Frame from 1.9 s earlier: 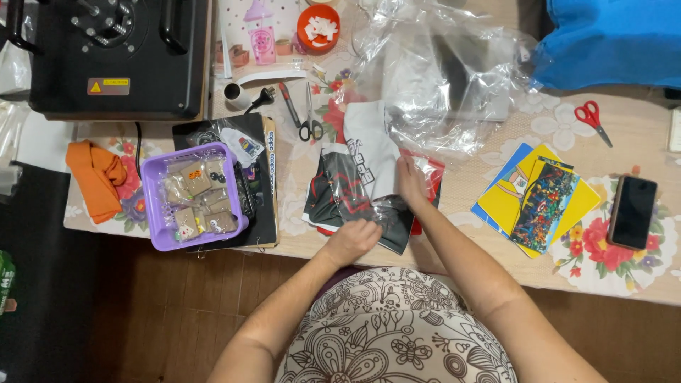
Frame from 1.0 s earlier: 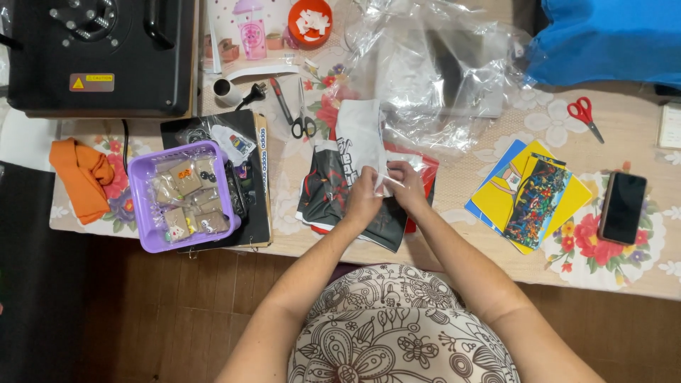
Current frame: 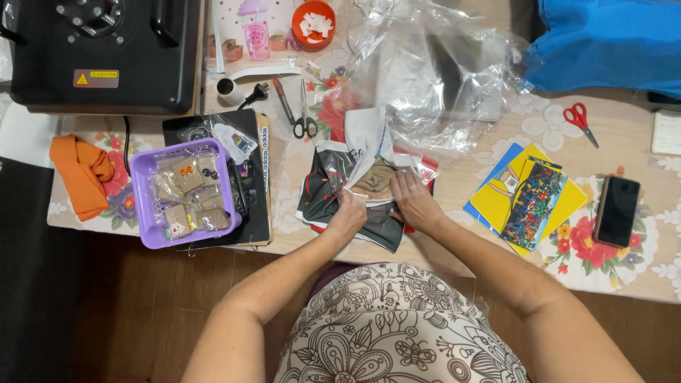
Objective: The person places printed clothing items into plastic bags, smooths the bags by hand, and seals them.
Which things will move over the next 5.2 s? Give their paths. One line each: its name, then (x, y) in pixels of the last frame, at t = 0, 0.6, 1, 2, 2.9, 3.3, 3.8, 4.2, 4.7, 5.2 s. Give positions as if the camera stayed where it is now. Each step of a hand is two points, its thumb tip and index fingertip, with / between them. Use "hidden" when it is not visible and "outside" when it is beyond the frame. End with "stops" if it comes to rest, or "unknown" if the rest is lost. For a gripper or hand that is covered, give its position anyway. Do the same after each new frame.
face-print garment in clear plastic bag: (369, 163) (374, 168) (369, 163) (391, 110) (365, 80) (361, 136) (362, 152) (361, 151) (362, 155) (360, 158)
left hand: (361, 209)/(355, 201) (339, 205)/(348, 198) (316, 165)/(322, 161) (294, 102)/(286, 101) (287, 51)/(295, 13) (331, 189)/(338, 184) (317, 213)/(319, 196) (328, 185)/(320, 176) (330, 181)/(325, 182) (334, 185)/(316, 173)
right hand: (391, 215)/(391, 175) (414, 200)/(411, 196) (420, 168)/(418, 163) (485, 58)/(504, 63) (433, 30)/(441, 33) (414, 172)/(411, 171) (431, 210)/(420, 206) (410, 186)/(427, 178) (417, 184)/(421, 179) (412, 211)/(416, 226)

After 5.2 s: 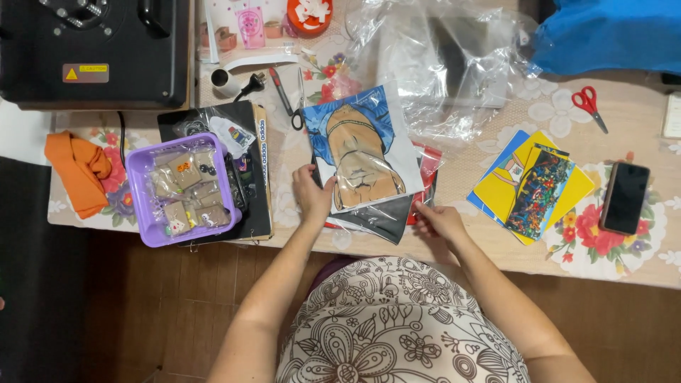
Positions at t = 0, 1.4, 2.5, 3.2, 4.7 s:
face-print garment in clear plastic bag: (360, 151) (364, 143) (387, 115) (364, 148) (359, 183)
left hand: (334, 180)/(315, 168) (317, 141)/(309, 136) (329, 142)/(314, 129) (321, 142)/(303, 137) (359, 149)/(362, 139)
right hand: (414, 204)/(418, 219) (380, 119)/(391, 102) (454, 95)/(456, 94) (431, 103)/(437, 94) (389, 210)/(395, 200)

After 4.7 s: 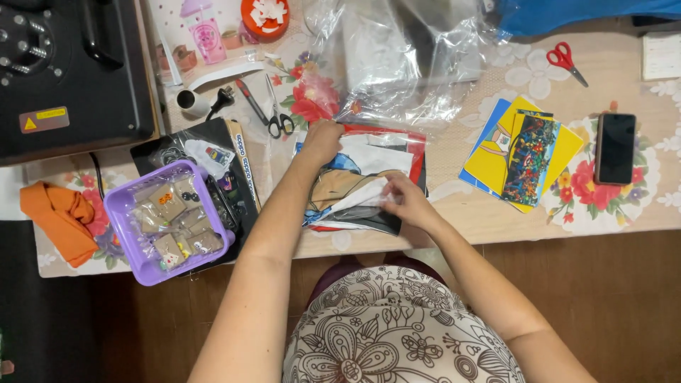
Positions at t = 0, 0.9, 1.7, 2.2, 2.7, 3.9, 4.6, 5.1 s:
face-print garment in clear plastic bag: (346, 183) (312, 180) (311, 183) (327, 183) (330, 183) (341, 181) (368, 165) (377, 125)
left hand: (340, 148)/(341, 137) (339, 187)/(336, 190) (358, 135)/(382, 113) (367, 143)/(369, 147) (372, 145)/(371, 148) (362, 164)/(365, 159) (355, 225)/(345, 188) (271, 141)/(280, 163)
right hand: (379, 206)/(384, 194) (372, 187)/(376, 177) (377, 148)/(383, 117) (379, 147)/(381, 144) (380, 150)/(381, 145) (382, 161)/(383, 153) (400, 162)/(423, 148) (504, 108)/(492, 108)

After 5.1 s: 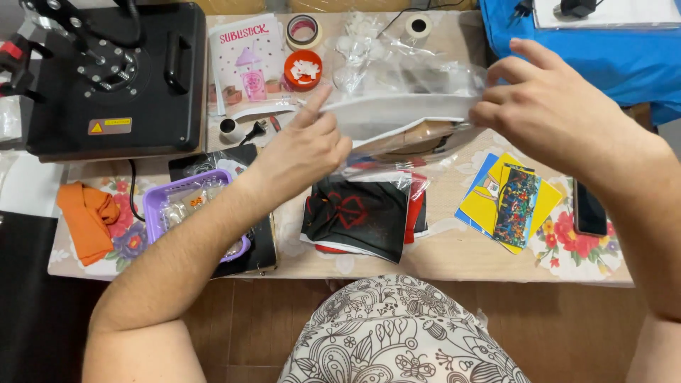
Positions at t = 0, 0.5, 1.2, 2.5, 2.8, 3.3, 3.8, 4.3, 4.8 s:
face-print garment in clear plastic bag: (402, 130) (399, 131) (402, 107) (403, 111) (401, 91) (416, 13) (389, 183) (387, 130) (364, 187)
left hand: (320, 136)/(324, 153) (284, 101)/(303, 114) (302, 71)/(305, 80) (324, 70)/(325, 51) (318, 53)/(316, 40) outside/(286, 6) (324, 91)/(330, 86) (321, 125)/(326, 122) (331, 132)/(318, 110)
right hand: (494, 124)/(486, 124) (487, 80)/(505, 91) (519, 61)/(509, 69) (495, 62)/(500, 61) (499, 57)/(507, 48) unknown

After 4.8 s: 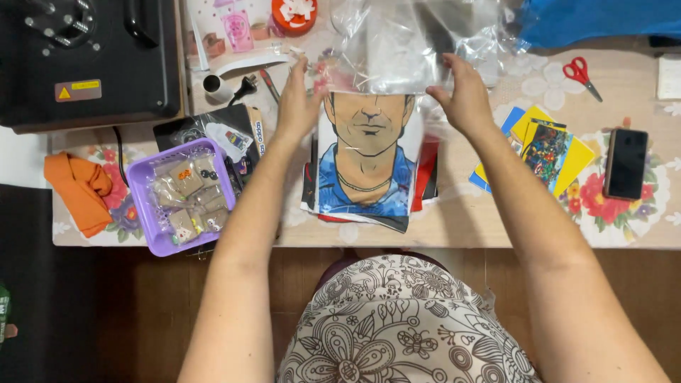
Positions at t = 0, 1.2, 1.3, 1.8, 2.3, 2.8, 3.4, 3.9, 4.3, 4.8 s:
left hand: (328, 91)/(312, 63) (330, 197)/(320, 187) (329, 200)/(317, 189) (370, 172)/(353, 144) (336, 132)/(314, 116) (324, 107)/(322, 110) (311, 103)/(308, 103) (319, 107)/(318, 100) (324, 117)/(324, 98) (322, 127)/(316, 120)
right hand: (429, 88)/(441, 61) (403, 183)/(413, 185) (408, 186)/(417, 187) (377, 160)/(394, 133) (401, 129)/(421, 110) (405, 105)/(409, 109) (425, 103)/(434, 92) (411, 101)/(413, 91) (415, 115)/(419, 96) (427, 127)/(431, 118)

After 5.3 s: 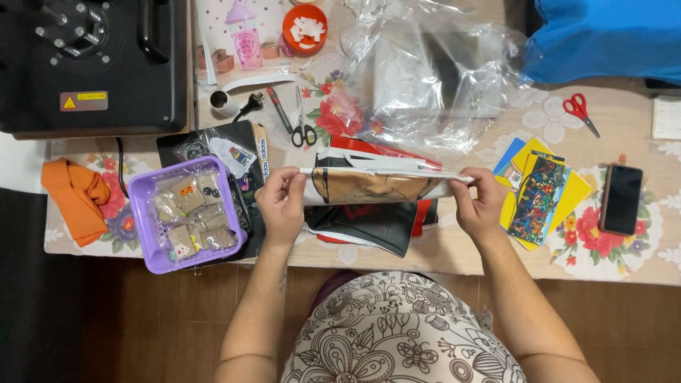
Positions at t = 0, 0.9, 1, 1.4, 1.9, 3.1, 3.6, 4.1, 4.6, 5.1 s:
face-print garment in clear plastic bag: (378, 186) (372, 197) (372, 198) (372, 199) (374, 196) (375, 195) (373, 195) (377, 190) (378, 196) (379, 196)
left hand: (300, 173)/(301, 174) (382, 176)/(379, 151) (374, 172)/(360, 147) (363, 150)/(359, 143) (372, 160)/(371, 150) (388, 174)/(383, 147) (349, 147)/(347, 130) (342, 149)/(333, 134) (327, 151)/(329, 152) (337, 149)/(336, 141)
right hand: (452, 178)/(459, 175) (380, 172)/(386, 151) (389, 168)/(403, 145) (394, 155)/(404, 141) (404, 144)/(414, 132) (382, 170)/(389, 146) (404, 151)/(419, 135) (426, 141)/(429, 138) (430, 155)/(431, 152) (426, 177)/(424, 174)

